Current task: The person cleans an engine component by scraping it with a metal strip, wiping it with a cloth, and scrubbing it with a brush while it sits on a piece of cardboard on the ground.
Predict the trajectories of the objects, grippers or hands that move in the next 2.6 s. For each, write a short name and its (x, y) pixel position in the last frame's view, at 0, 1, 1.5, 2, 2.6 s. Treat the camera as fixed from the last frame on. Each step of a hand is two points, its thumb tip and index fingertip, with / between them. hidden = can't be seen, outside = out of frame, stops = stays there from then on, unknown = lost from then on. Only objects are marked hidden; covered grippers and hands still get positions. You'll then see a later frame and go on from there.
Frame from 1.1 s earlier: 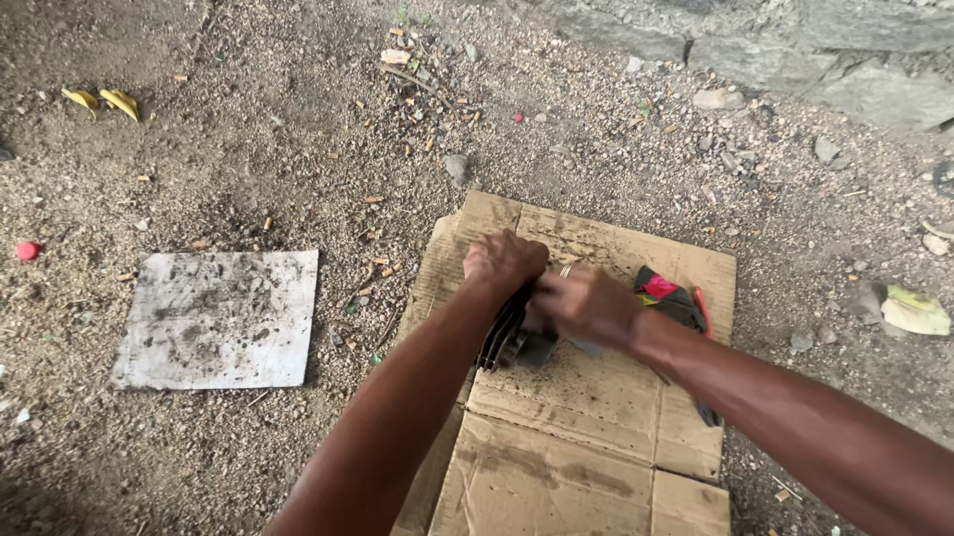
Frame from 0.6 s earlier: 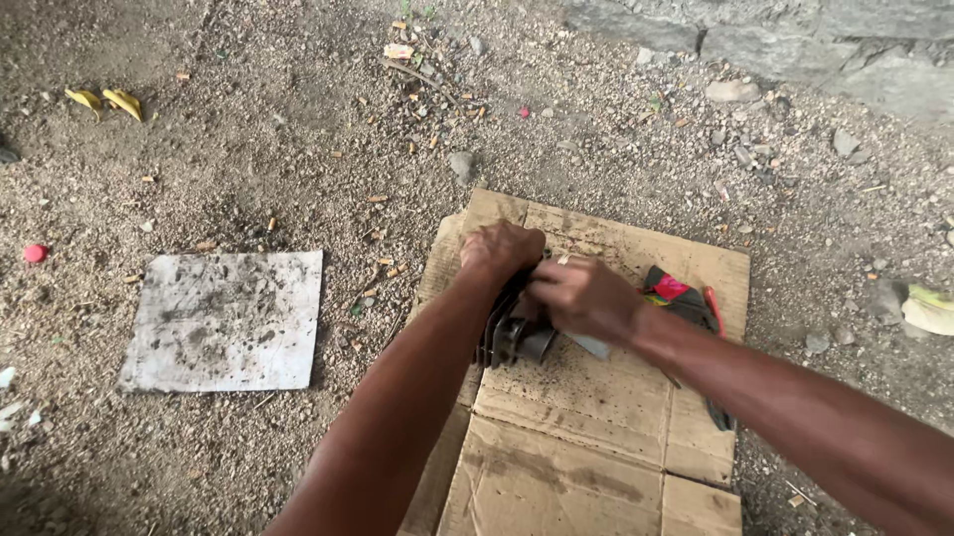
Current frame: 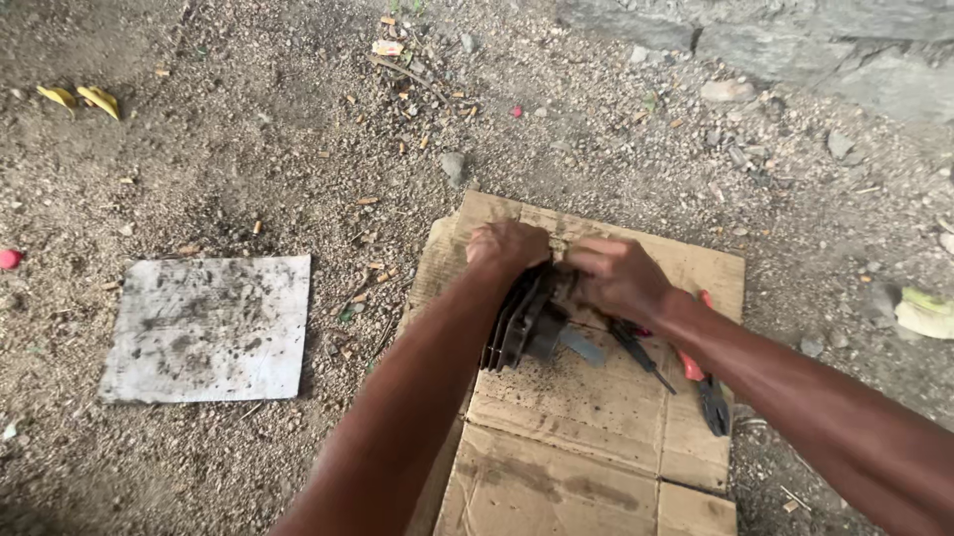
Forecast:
black finned engine cylinder: (523, 319) (519, 315) (514, 314) (506, 297) (505, 298)
small dirty cloth: (565, 287) (562, 286) (559, 284) (552, 268) (546, 278)
left hand: (531, 259)/(524, 262) (535, 247)/(522, 259) (533, 263)/(522, 257) (517, 219)/(519, 253) (509, 242)/(505, 261)
right hand: (584, 276)/(565, 283) (577, 273)/(555, 272) (565, 282)/(551, 276) (577, 252)/(549, 253) (577, 269)/(552, 272)

